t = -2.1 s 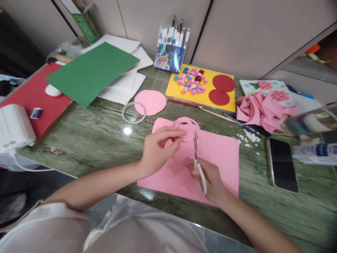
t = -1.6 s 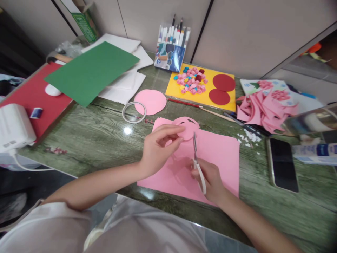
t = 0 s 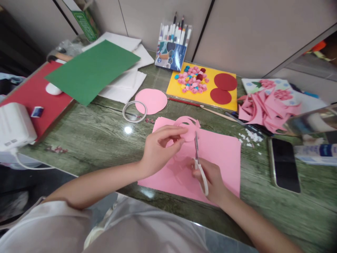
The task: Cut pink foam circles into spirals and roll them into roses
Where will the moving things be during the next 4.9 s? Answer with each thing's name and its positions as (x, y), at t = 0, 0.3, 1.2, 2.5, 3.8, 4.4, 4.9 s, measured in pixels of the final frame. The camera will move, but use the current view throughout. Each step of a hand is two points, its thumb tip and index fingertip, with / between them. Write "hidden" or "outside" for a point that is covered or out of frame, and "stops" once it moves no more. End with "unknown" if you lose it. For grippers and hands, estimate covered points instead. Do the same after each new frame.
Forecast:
right hand: (194, 171)/(189, 169) (193, 170)/(189, 170) (193, 171)/(187, 168) (192, 171)/(190, 170) (191, 171)/(191, 174) (191, 172)/(191, 175) (191, 170)/(193, 176)

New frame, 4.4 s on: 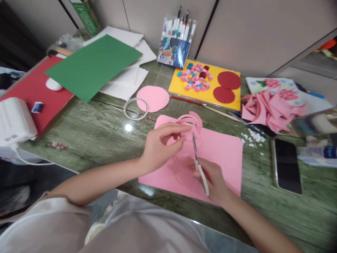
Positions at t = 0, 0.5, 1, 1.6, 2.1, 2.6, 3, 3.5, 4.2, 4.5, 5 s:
white-handled scissors: (197, 163) (197, 163) (197, 164) (197, 163) (198, 164) (197, 164) (198, 164) (197, 163) (197, 163) (201, 165) (237, 153)
pink foam circle with spiral strip: (191, 129) (190, 128) (191, 127) (191, 128) (192, 128) (190, 128) (191, 129) (190, 129) (188, 128) (185, 124) (189, 125)
left hand: (184, 139)/(192, 130) (183, 137)/(190, 128) (185, 140)/(193, 130) (181, 137)/(190, 130) (185, 140)/(192, 132) (181, 138)/(190, 131) (183, 139)/(192, 134) (183, 136)/(189, 130) (179, 133)/(186, 128) (178, 126)/(182, 120) (184, 132)/(184, 125)
right hand: (193, 171)/(192, 174) (192, 169)/(194, 175) (193, 170)/(193, 175) (193, 170)/(191, 172) (192, 171)/(192, 174) (194, 171)/(191, 172) (193, 171)/(192, 173) (193, 170)/(189, 171) (192, 170)/(190, 172) (197, 175)/(191, 172) (233, 161)/(237, 159)

